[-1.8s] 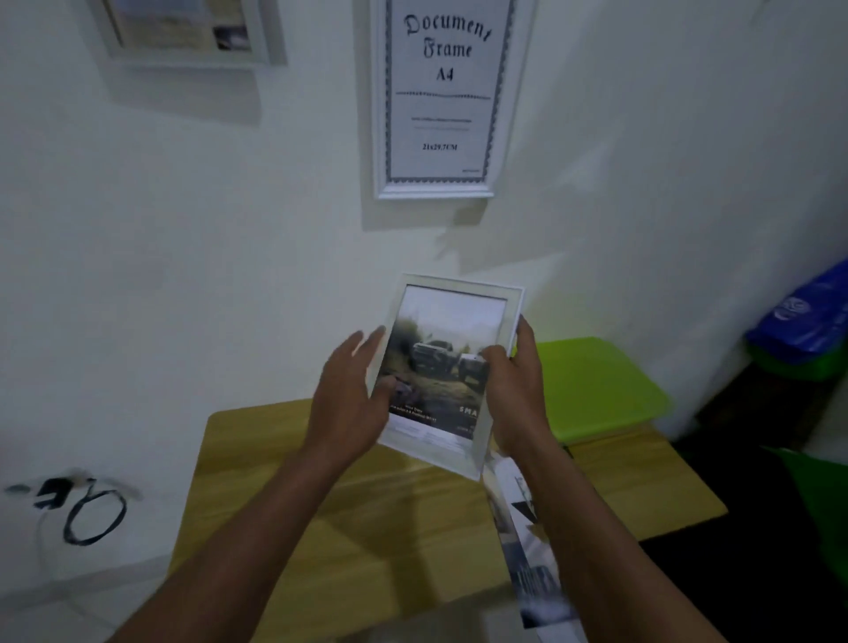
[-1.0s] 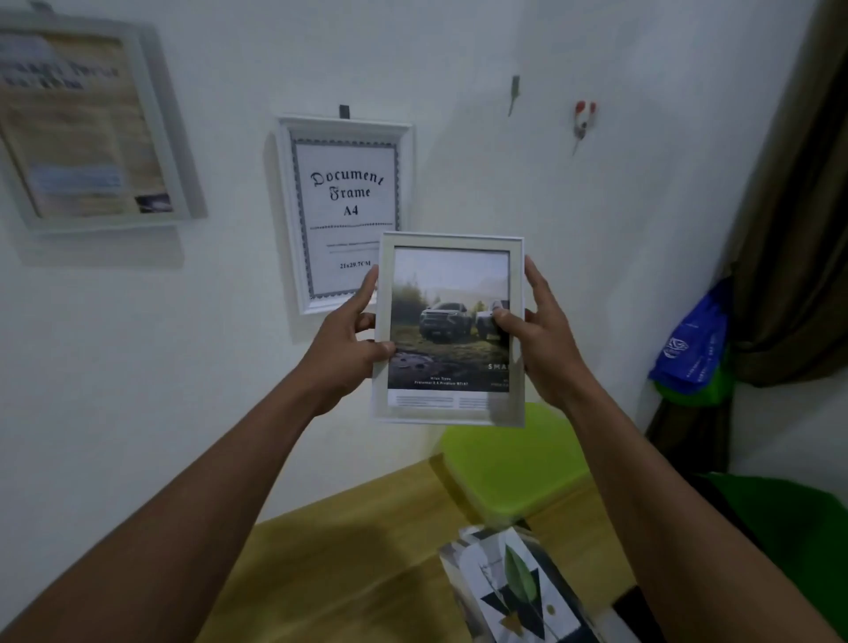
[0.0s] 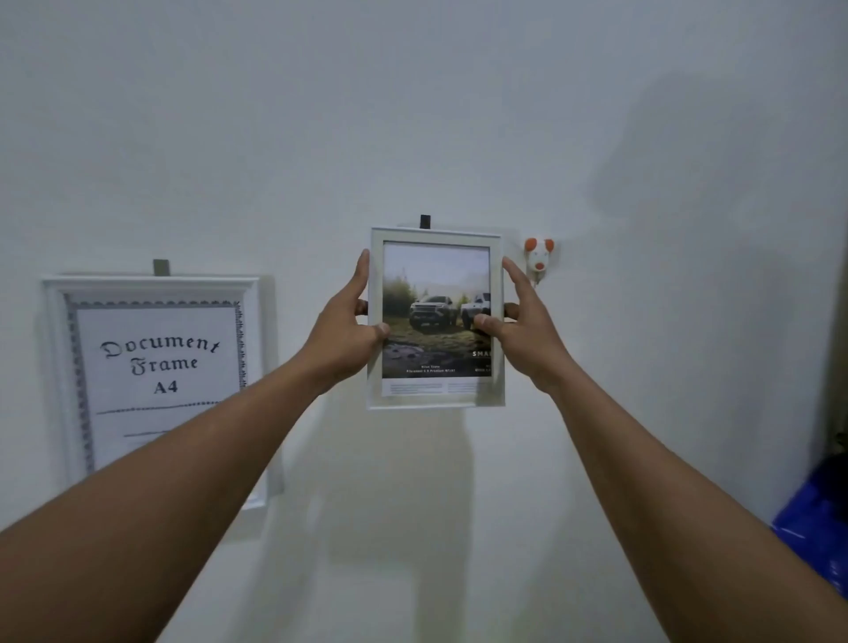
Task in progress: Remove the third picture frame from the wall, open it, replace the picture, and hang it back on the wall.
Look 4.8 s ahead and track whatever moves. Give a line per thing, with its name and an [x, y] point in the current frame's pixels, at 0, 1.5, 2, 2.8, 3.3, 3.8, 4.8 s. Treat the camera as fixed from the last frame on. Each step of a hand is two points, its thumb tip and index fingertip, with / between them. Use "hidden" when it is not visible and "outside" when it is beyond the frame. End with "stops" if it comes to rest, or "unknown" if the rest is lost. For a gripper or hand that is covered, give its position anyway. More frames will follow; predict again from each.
small white picture frame with truck photo: [436, 318] [428, 310] [433, 297] stops
left hand: [390, 323]/[368, 246] [381, 319]/[367, 251] [384, 307]/[372, 237] [393, 314]/[374, 243] [386, 315]/[369, 243] [388, 310]/[367, 246] [392, 311]/[365, 250]
right hand: [478, 314]/[504, 257] [466, 310]/[491, 256] [465, 296]/[492, 246] [469, 296]/[498, 245] [463, 297]/[494, 245] [467, 299]/[493, 257] [469, 293]/[494, 256]

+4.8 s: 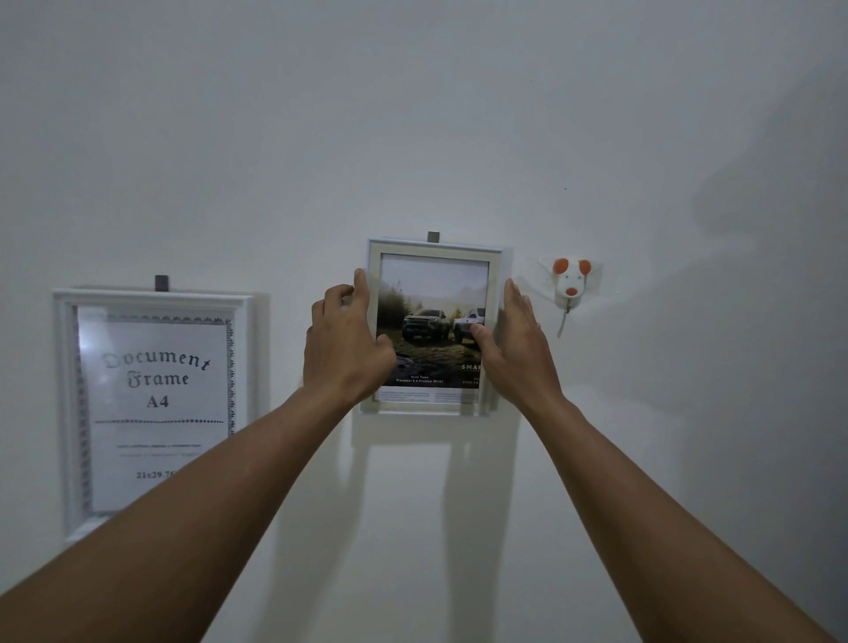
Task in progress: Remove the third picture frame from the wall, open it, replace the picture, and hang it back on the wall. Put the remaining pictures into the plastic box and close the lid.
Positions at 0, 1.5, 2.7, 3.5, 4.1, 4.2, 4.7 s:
left hand: [384, 337]/[357, 269] outside outside outside outside outside outside
right hand: [476, 321]/[511, 279] outside outside outside outside outside outside

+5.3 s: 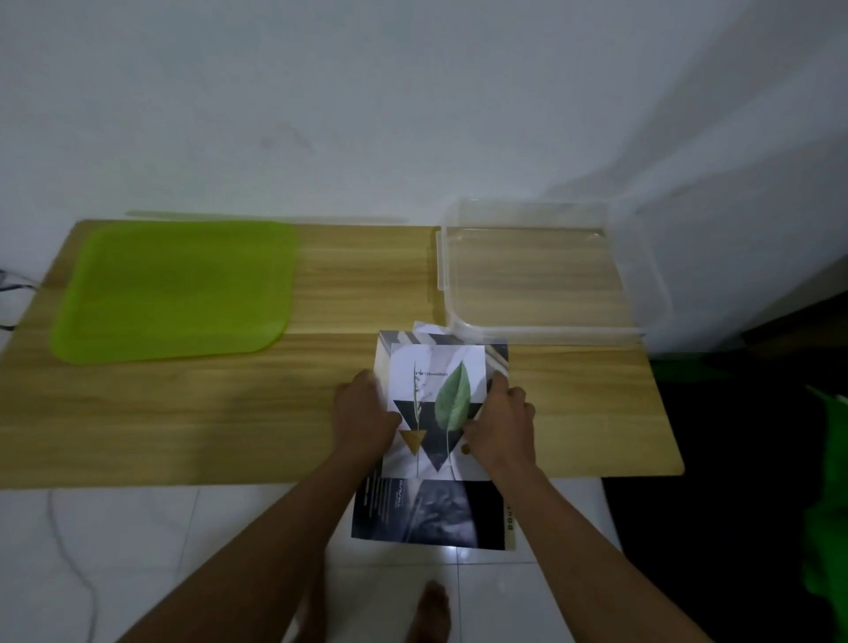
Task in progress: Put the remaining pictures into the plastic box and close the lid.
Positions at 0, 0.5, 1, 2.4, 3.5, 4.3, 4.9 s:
stack of pictures with leaf print on top: [436, 435] [421, 443] [413, 442] [543, 333] [560, 283] [539, 295] [537, 294]
left hand: [397, 422]/[381, 401] [391, 415]/[359, 380] [382, 417]/[351, 362] [501, 293]/[452, 233] [509, 336]/[459, 239] [500, 337]/[458, 235] [425, 264]/[377, 231]
right hand: [470, 423]/[490, 381] [457, 407]/[491, 377] [448, 407]/[488, 365] [610, 293]/[662, 207] [543, 222]/[498, 200] [522, 244]/[501, 236] [469, 225]/[470, 220]

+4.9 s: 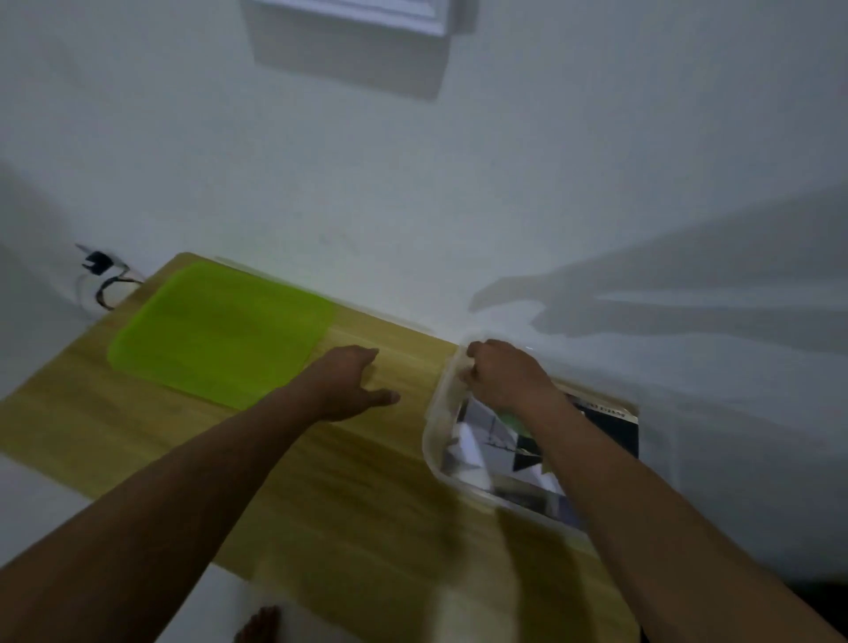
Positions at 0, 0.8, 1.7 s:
lime green plastic lid: [223, 331] [230, 339] [325, 350]
left hand: [399, 395]/[375, 344] [135, 310]/[125, 286] [209, 329]/[223, 279]
right hand: [462, 367]/[471, 360] [267, 343]/[308, 327] [391, 366]/[432, 347]

